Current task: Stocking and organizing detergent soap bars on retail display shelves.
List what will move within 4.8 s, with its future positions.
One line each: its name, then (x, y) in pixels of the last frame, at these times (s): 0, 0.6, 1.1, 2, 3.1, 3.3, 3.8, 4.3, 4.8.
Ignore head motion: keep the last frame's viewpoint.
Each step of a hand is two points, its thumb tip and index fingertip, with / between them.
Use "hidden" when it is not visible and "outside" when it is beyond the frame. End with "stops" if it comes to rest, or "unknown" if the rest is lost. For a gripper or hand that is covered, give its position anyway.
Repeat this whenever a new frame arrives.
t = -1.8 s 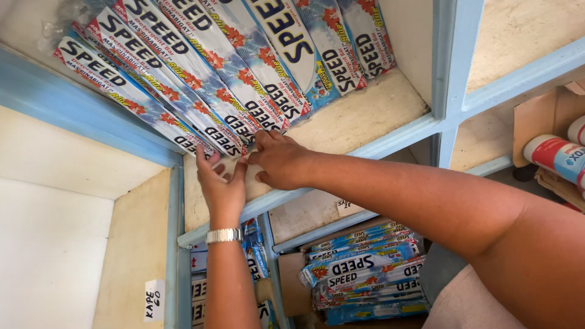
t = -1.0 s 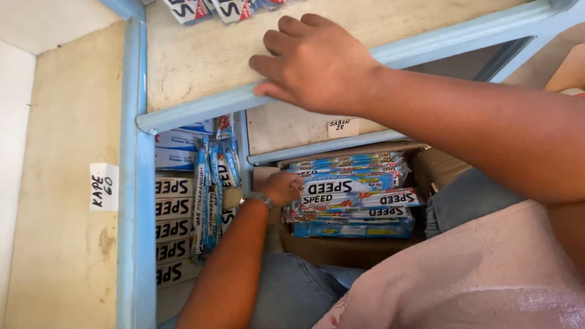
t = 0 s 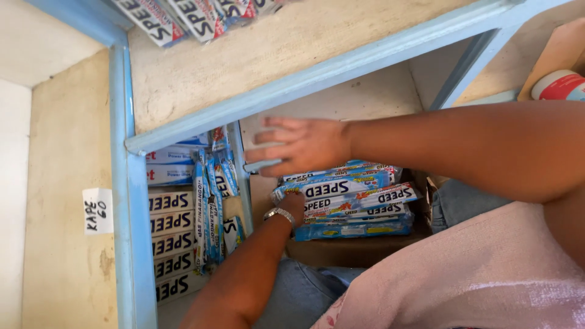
white SPEED detergent bar pack: (366, 198) (363, 195) (358, 182) (236, 144) outside outside outside outside outside
left hand: (301, 216)/(302, 201) (313, 223)/(310, 198) (321, 184)/(319, 169) (192, 130)/(188, 119) (167, 54)/(62, 1) (170, 35)/outside (180, 25)/outside (184, 24)/outside (193, 32)/outside
right hand: (291, 169)/(266, 172) (344, 168)/(330, 170) (339, 185)/(325, 169) (304, 156)/(304, 154) (228, 73)/(191, 40) (230, 88)/(200, 45) (230, 93)/(209, 41) (232, 88)/(214, 30) (232, 85)/(210, 33)

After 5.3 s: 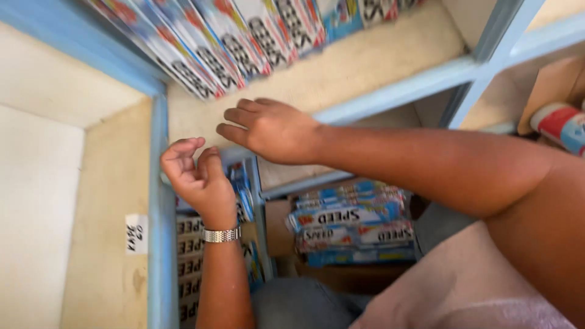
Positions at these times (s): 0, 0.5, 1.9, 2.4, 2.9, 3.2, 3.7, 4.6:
blue SPEED detergent bar pack: (346, 216) (346, 216) (342, 215) (335, 205) (318, 191) (309, 193) (291, 211) (207, 134)
left hand: (215, 153)/(192, 144) (302, 214)/(302, 199) (301, 228)/(300, 227) (291, 205)/(292, 207) (279, 178)/(276, 174) (282, 186)/(262, 181) (260, 201)/(234, 199) (234, 166)/(185, 126)
right hand: (248, 142)/(225, 127) (260, 151)/(229, 140) (377, 218)/(362, 216) (352, 217)/(340, 201) (338, 198)/(328, 197) (324, 196)/(318, 183) (327, 225)/(309, 217) (301, 191)/(295, 182)

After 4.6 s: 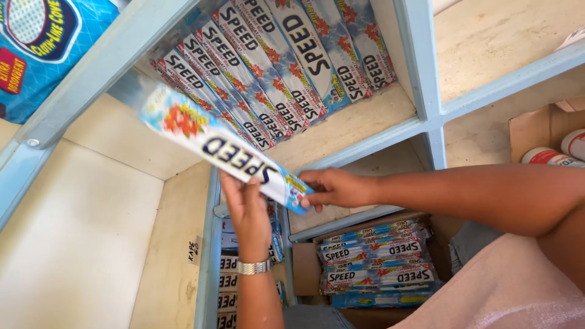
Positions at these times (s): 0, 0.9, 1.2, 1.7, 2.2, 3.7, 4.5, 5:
blue SPEED detergent bar pack: (230, 154) (292, 53) (309, 30) (323, 13) (338, 8) outside outside (370, 92)
left hand: (252, 181)/(224, 157) (326, 119)/(297, 94) (341, 102)/(318, 76) (352, 88)/(329, 63) (355, 88)/(336, 55) (364, 71)/(348, 42) (356, 72)/(344, 44) (325, 182)/(326, 175)
right hand: (303, 205)/(300, 200) (346, 116)/(338, 93) (360, 103)/(354, 82) (359, 99)/(364, 58) (358, 94)/(365, 55) (363, 90)/(349, 55) (354, 87)/(339, 57) (335, 141)/(305, 129)

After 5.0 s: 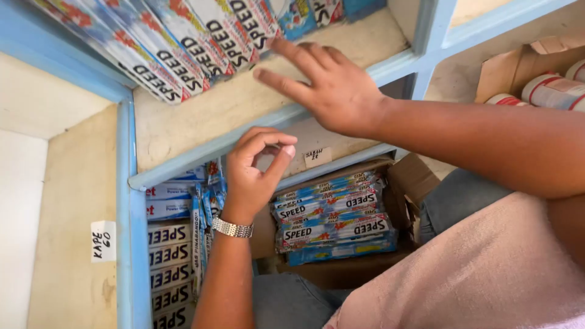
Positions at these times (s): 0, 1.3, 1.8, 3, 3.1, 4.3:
white SPEED detergent bar pack: (327, 206) (327, 206) (329, 205) (331, 203) (328, 197) (286, 176)
left hand: (290, 149)/(292, 139) (295, 221)/(281, 201) (302, 223)/(279, 195) (289, 211)/(285, 206) (287, 202)/(280, 199) (246, 201)/(235, 182)
right hand: (302, 88)/(259, 66) (365, 212)/(343, 194) (375, 217)/(347, 206) (360, 208)/(341, 196) (353, 201)/(338, 186) (316, 170)/(309, 155)

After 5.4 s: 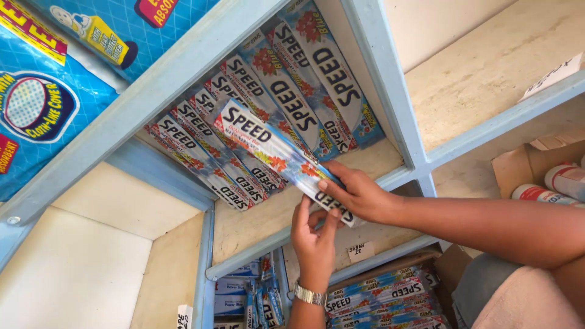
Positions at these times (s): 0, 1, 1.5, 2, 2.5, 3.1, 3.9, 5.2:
white SPEED detergent bar pack: (285, 163) (309, 91) (315, 88) (313, 88) (313, 103) stops
white SPEED detergent bar pack: (375, 296) (375, 296) (375, 296) (375, 296) (375, 296) (375, 296) (379, 289) (355, 268)
left hand: (338, 210)/(314, 187) (340, 143)/(320, 123) (348, 146)/(319, 117) (348, 147)/(313, 110) (327, 178)/(308, 159) (349, 311)/(336, 285) (356, 315)/(331, 283) (316, 262)/(314, 265)
right hand: (321, 185)/(314, 174) (351, 152)/(346, 124) (351, 148)/(344, 121) (351, 146)/(338, 119) (342, 171)/(327, 148) (344, 288)/(327, 290) (430, 306)/(408, 295) (401, 274)/(392, 258)

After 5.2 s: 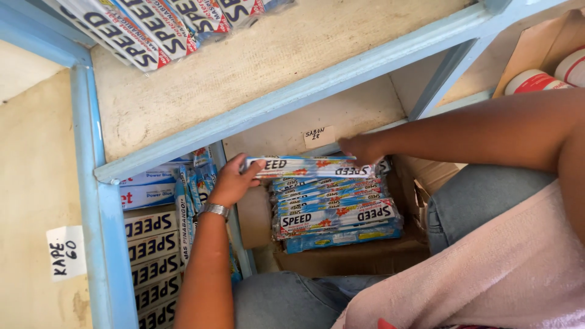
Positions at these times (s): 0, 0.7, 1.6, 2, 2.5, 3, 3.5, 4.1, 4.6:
white SPEED detergent bar pack: (309, 167) (291, 176) (281, 160) outside outside outside outside outside outside
left hand: (262, 163)/(257, 165) (248, 187)/(235, 173) (280, 147)/(159, 89) (275, 71)/outside outside outside (302, 13)/outside (297, 0)/outside (324, 40)/outside
right hand: (356, 170)/(347, 153) (334, 168)/(334, 163) (352, 176)/(320, 156) (318, 72)/(288, 48) (334, 0)/outside (332, 15)/outside (336, 14)/outside (336, 6)/outside (343, 8)/outside

